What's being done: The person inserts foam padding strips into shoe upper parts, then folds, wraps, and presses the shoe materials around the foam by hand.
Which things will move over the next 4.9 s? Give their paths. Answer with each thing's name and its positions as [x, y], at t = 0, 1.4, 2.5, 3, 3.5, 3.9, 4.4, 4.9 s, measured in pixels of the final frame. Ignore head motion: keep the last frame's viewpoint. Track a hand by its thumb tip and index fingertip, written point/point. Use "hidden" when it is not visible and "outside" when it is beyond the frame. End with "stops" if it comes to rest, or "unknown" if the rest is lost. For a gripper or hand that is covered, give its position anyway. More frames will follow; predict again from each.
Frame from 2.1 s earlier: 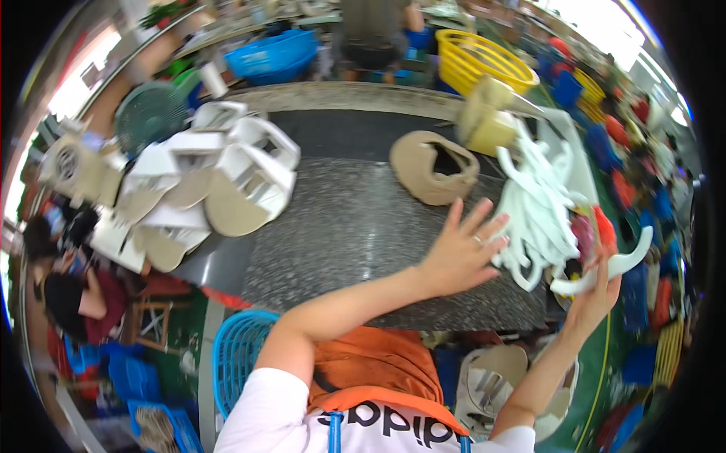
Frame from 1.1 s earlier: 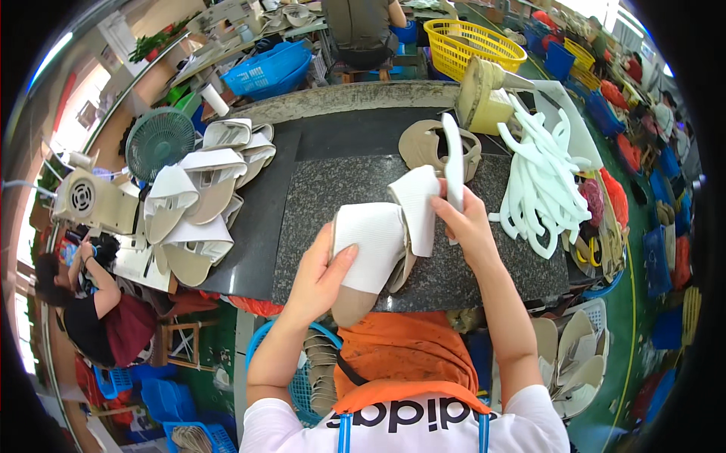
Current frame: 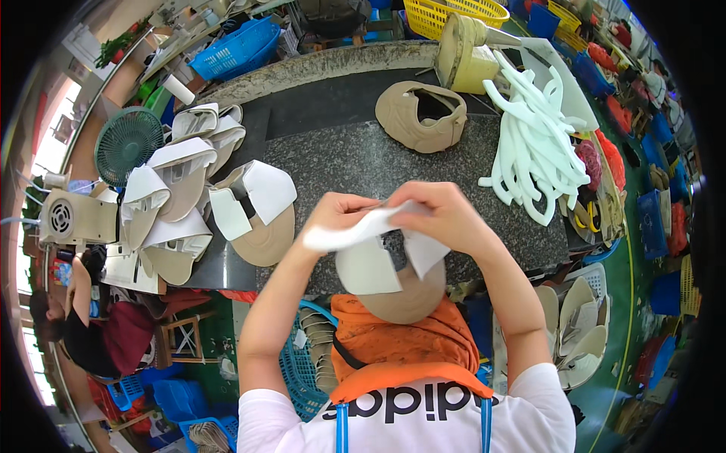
white foam padding strip: [363, 228] [366, 201] [404, 240] [404, 251] [377, 216] [394, 219] [379, 212] [371, 205]
tan shoe upper with white lining: [392, 270] [407, 223] [437, 231] [442, 237] [394, 263] [399, 243] [360, 233] [360, 241]
left hand: [378, 212]/[385, 205] [365, 189]/[365, 167] [386, 213]/[399, 186] [390, 216]/[400, 200] [359, 214]/[347, 194] [394, 232]/[390, 216] [365, 222]/[359, 209] [361, 221]/[360, 204]
right hand: [397, 220]/[393, 209] [402, 202]/[403, 185] [412, 194]/[417, 190] [427, 182]/[425, 172] [403, 218]/[387, 183] [416, 205]/[403, 187] [417, 213]/[399, 192] [386, 208]/[390, 200]

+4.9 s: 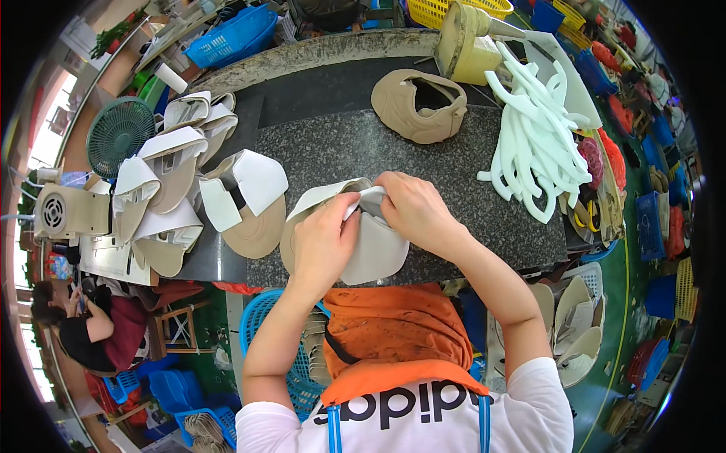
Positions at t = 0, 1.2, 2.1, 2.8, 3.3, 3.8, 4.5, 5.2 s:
white foam padding strip: [365, 197] [352, 196] [345, 190] hidden hidden hidden hidden hidden
tan shoe upper with white lining: [352, 236] [347, 237] [358, 235] [337, 232] [323, 195] [361, 174] [365, 168] [313, 202]
left hand: [354, 214]/[353, 196] [347, 204]/[350, 193] [338, 198]/[333, 180] [330, 183]/[323, 179] [339, 229]/[340, 204] [360, 197]/[358, 175] [359, 206]/[347, 174] [328, 247]/[314, 193]
right hand: [380, 201]/[385, 192] [371, 204]/[373, 200] [359, 196]/[359, 191] [355, 231]/[358, 199] [336, 211]/[348, 182] [387, 123]/[393, 124] [410, 131]/[418, 147] [330, 152]/[343, 164]

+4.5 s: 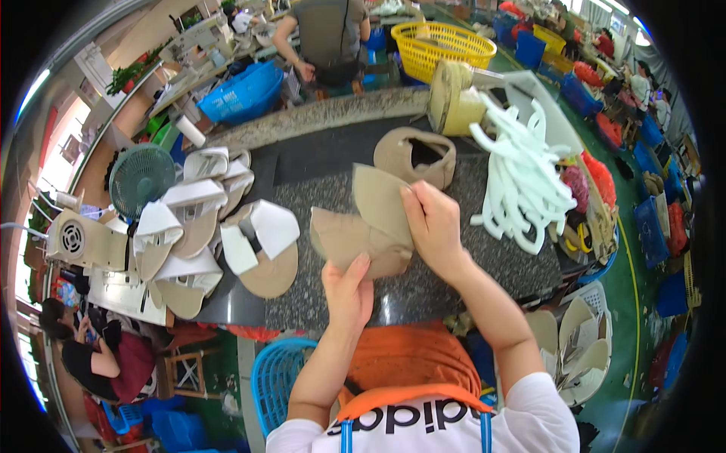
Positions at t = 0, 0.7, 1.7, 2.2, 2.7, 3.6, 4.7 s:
tan shoe upper with white lining: [369, 224] [326, 254] [340, 239] [325, 280] [340, 248] [328, 257] [326, 258]
left hand: [365, 256]/[354, 230] [341, 292]/[326, 247] [288, 253]/[318, 226] [351, 304]/[340, 252] [306, 272]/[330, 242] [324, 278]/[318, 240] [325, 284]/[335, 247]
right hand: [404, 190]/[412, 203] [339, 211]/[351, 221] [378, 284]/[378, 273] [366, 244]/[364, 256] [383, 236]/[386, 200] [370, 279]/[377, 266] [373, 275]/[385, 260]

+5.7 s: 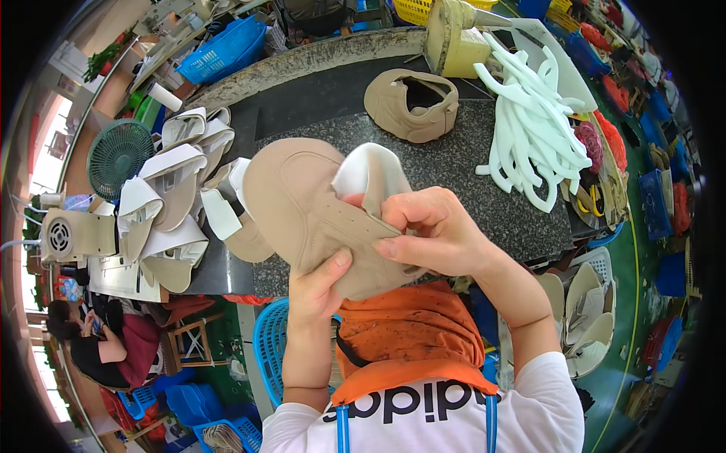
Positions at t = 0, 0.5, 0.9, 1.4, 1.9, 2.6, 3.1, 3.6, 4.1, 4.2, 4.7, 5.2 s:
tan shoe upper with white lining: [329, 217] [356, 229] [380, 215] [373, 228] [376, 229] [377, 233] [384, 219] [388, 238] [400, 232] [404, 233] [402, 207] [417, 223]
left hand: [341, 253]/[331, 197] [373, 266]/[361, 210] [370, 271]/[390, 232] [345, 256]/[343, 249] [359, 270]/[355, 237] [338, 234]/[337, 212] [352, 296]/[357, 278] [345, 243]/[342, 222] [354, 239]/[353, 217] [358, 242]/[361, 218] [380, 236]/[377, 200] [387, 235]/[386, 223]
right hand: [382, 248]/[405, 244] [397, 239]/[405, 250] [416, 290]/[416, 277] [385, 235]/[374, 217] [399, 238]/[384, 236] [393, 256]/[386, 239] [406, 241]/[384, 210] [424, 239]/[396, 222] [435, 251]/[404, 222] [433, 252]/[401, 221] [424, 241]/[419, 202] [421, 246]/[419, 209]

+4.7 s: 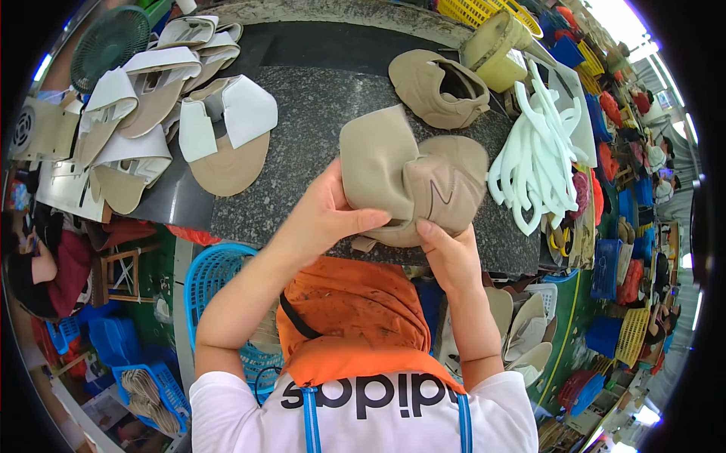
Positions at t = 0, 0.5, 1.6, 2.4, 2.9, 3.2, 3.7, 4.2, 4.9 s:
tan shoe upper with white lining: [411, 181] [416, 202] [435, 205] [421, 224] [423, 211] [417, 203] [395, 174] [373, 178] [363, 177]
left hand: [386, 203]/[388, 165] [378, 204]/[380, 192] [392, 253]/[386, 240] [402, 245]/[393, 258] [392, 253]/[389, 244] [387, 251]/[396, 236] [399, 264]/[430, 253] [363, 205]/[390, 155] [370, 237]/[389, 207]
right hand: [422, 223]/[422, 183] [417, 227]/[423, 189] [434, 233]/[434, 183] [415, 231]/[416, 195] [427, 222]/[425, 188] [412, 230]/[416, 186] [401, 203]/[398, 177] [403, 190]/[395, 175] [421, 265]/[434, 256]

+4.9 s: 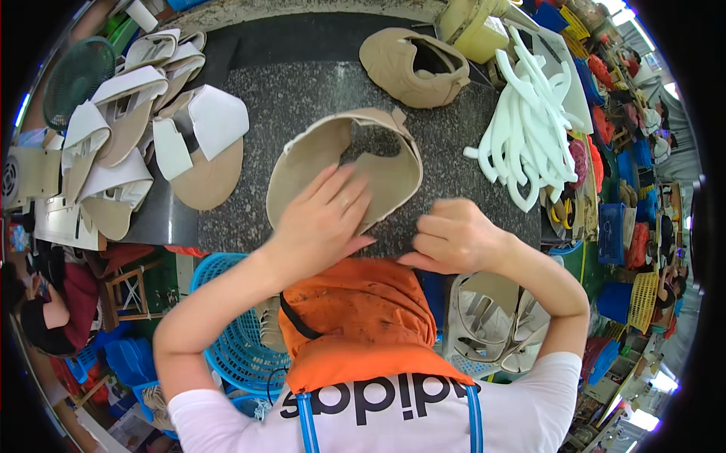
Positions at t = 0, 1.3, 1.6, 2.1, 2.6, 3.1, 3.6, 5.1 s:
tan shoe upper with white lining: [344, 170] [451, 154] [436, 210] [455, 186] [460, 160] [421, 202] [391, 190] [400, 215]
left hand: [360, 232]/[375, 199] [426, 188]/[435, 175] [420, 209]/[432, 184] [443, 196]/[447, 192] [398, 208]/[416, 184] [406, 255]/[407, 216] [404, 249]/[403, 222] [379, 275]/[375, 261]
right hand: [414, 257]/[428, 246] [456, 182]/[451, 171] [457, 209]/[452, 193] [467, 226]/[458, 215] [430, 227]/[440, 215] [440, 190]/[417, 189] [438, 166]/[414, 153] [439, 232]/[426, 228]

